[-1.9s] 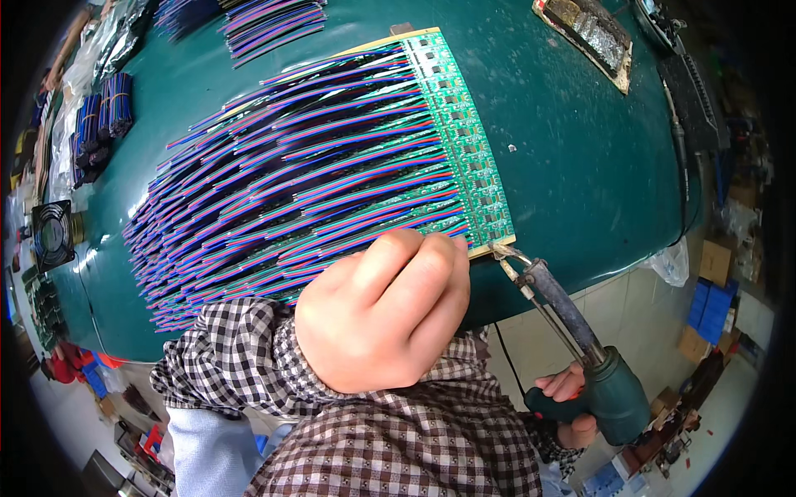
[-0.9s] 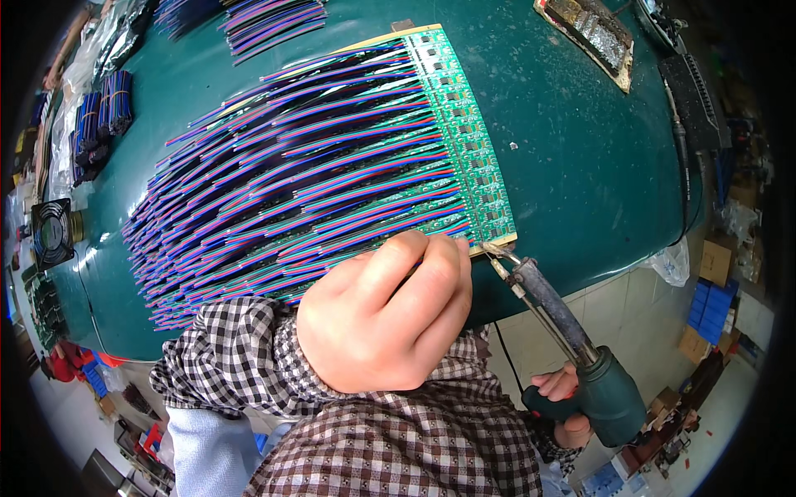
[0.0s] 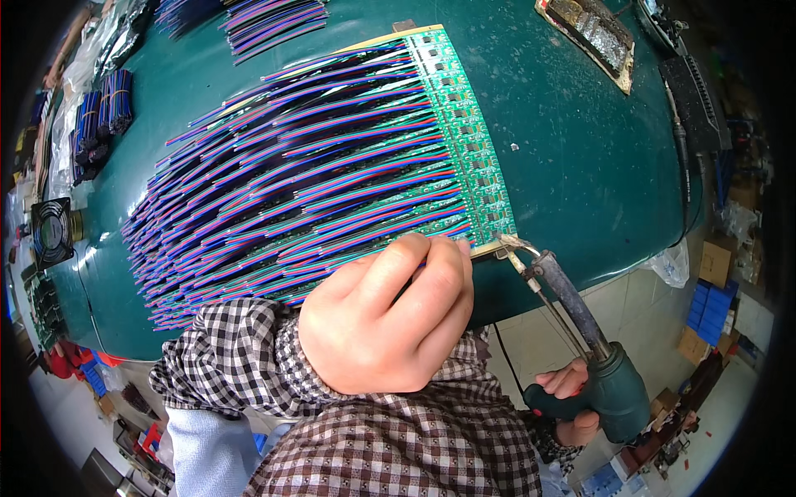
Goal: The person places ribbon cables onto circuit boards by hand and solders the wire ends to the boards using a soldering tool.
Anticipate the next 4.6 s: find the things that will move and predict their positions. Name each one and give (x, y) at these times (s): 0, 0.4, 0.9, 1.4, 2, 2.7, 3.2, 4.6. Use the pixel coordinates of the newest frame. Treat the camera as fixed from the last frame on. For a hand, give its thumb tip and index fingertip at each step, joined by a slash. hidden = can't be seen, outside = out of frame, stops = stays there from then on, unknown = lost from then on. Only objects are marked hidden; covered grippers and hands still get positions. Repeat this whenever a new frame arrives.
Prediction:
green soldering gun: (602, 367) (650, 281) (667, 174) (643, 159) (641, 160) (644, 177) (648, 175) (658, 157)
circuit board panel covered in ribbon cables: (342, 176) (342, 176) (342, 176) (284, 182) (186, 162) outside outside outside
left hand: (427, 282)/(451, 250) (422, 285)/(451, 252) (296, 182)/(299, 121) (310, 97)/(289, 64) (127, 78)/(143, 2) outside outside (248, 16)/(252, 3)
right hand: (567, 434)/(566, 356) (666, 324)/(622, 272) (685, 196)/(641, 163) (667, 184)/(621, 160) (658, 177)/(620, 157) (657, 204)/(622, 178) (661, 203)/(626, 176) (673, 180)/(636, 155)

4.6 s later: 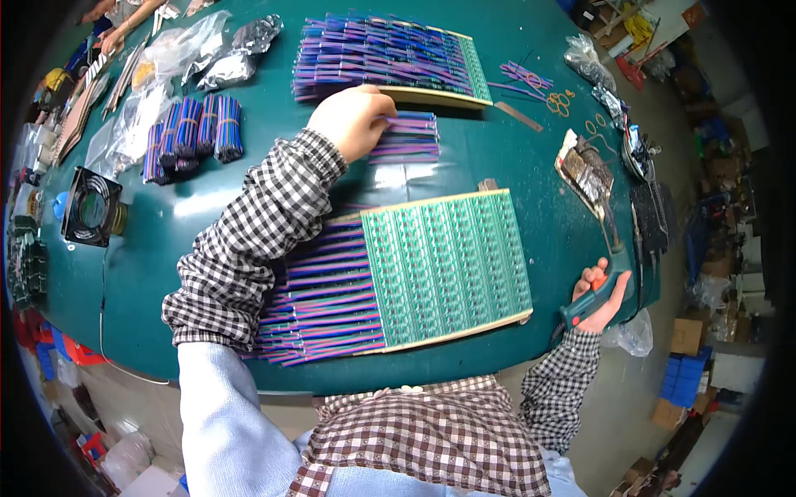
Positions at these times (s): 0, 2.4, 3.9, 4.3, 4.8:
green soldering gun: (618, 261) hidden (562, 252) (556, 261) (548, 277)
short multicolored ribbon cable: (408, 119) hidden (375, 212) hidden hidden
left hand: (384, 123)/(389, 113) (376, 66)/(382, 57) (347, 218)/(360, 205) (364, 228)/(380, 208) (369, 248)/(386, 214)

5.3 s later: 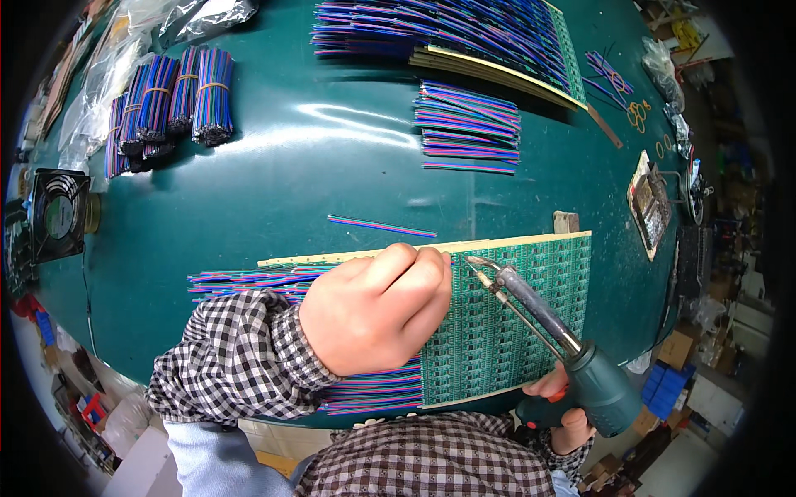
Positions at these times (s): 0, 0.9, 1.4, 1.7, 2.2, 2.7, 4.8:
right hand: (571, 420)/(559, 353) (559, 420)/(554, 352) (558, 417)/(553, 353) (558, 417)/(553, 351) (561, 419)/(559, 352) (555, 415)/(552, 353) (563, 420)/(558, 353)

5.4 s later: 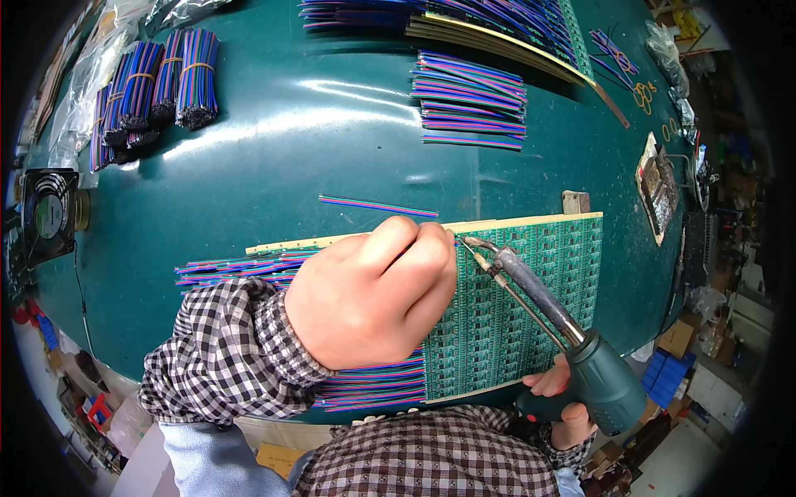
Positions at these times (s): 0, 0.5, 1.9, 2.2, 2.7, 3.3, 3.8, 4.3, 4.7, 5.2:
green soldering gun: (590, 355) (589, 355) (590, 358) (590, 358) (588, 357) (597, 361) (591, 360) (588, 360) (593, 361) (626, 335)
right hand: (569, 414)/(561, 346) (570, 413)/(562, 346) (570, 420)/(562, 347) (570, 418)/(561, 348) (569, 418)/(562, 347) (578, 418)/(574, 344) (571, 421)/(562, 351) (569, 425)/(556, 359) (572, 424)/(563, 351) (637, 378)/(593, 337)

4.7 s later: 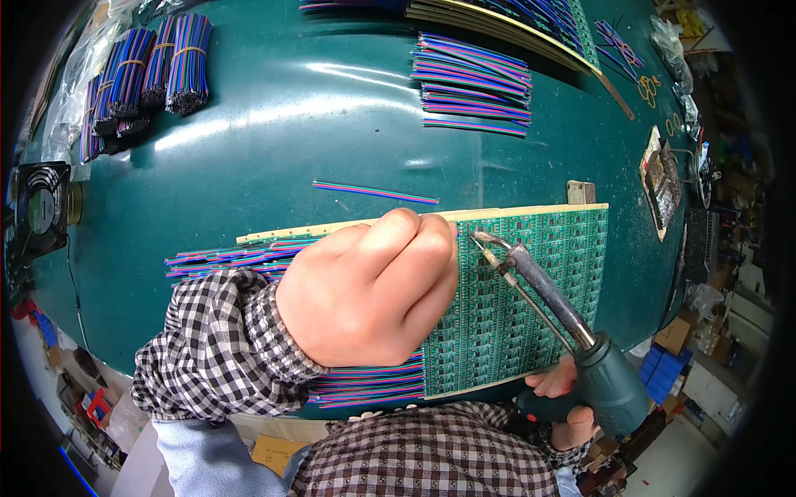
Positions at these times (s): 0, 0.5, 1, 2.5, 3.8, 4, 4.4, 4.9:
green soldering gun: (597, 358) (631, 331) (648, 288) (627, 355) (585, 362) stops
short multicolored ribbon cable: hidden hidden (507, 131) (457, 244) hidden hidden hidden hidden
right hand: (576, 423)/(566, 346) (641, 376)/(597, 332) (659, 304)/(632, 285) (626, 403)/(598, 343) (561, 422)/(559, 346) (566, 423)/(561, 349) (568, 429)/(551, 369) (563, 430)/(560, 350)

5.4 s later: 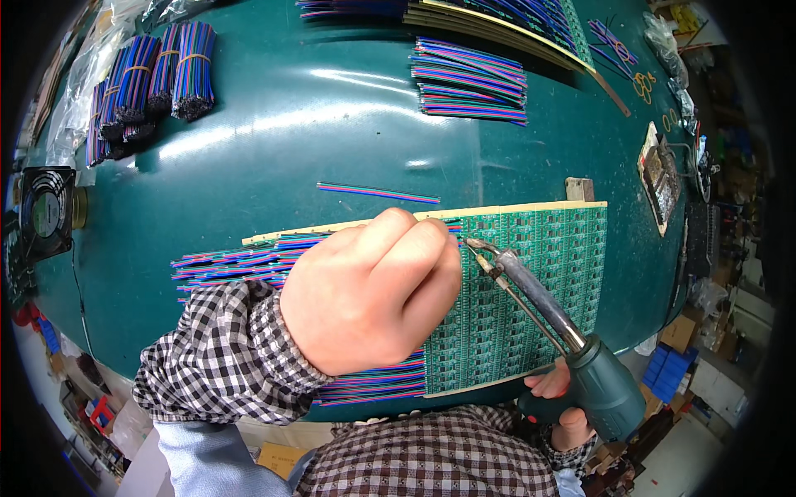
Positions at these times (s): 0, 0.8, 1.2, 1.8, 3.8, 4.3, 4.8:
green soldering gun: (588, 359) (596, 363) (593, 362) (594, 363) (592, 363) (608, 361) (652, 333)
left hand: (415, 280)/(442, 245) (414, 276)/(438, 245) (410, 281)/(438, 246) (414, 280)/(439, 250) (412, 276)/(442, 241) (405, 279)/(439, 243) (413, 259)/(471, 232)
right hand: (565, 423)/(561, 345) (576, 426)/(559, 356) (573, 426)/(554, 367) (567, 431)/(557, 356) (570, 431)/(551, 383) (598, 420)/(571, 360) (659, 371)/(621, 329)

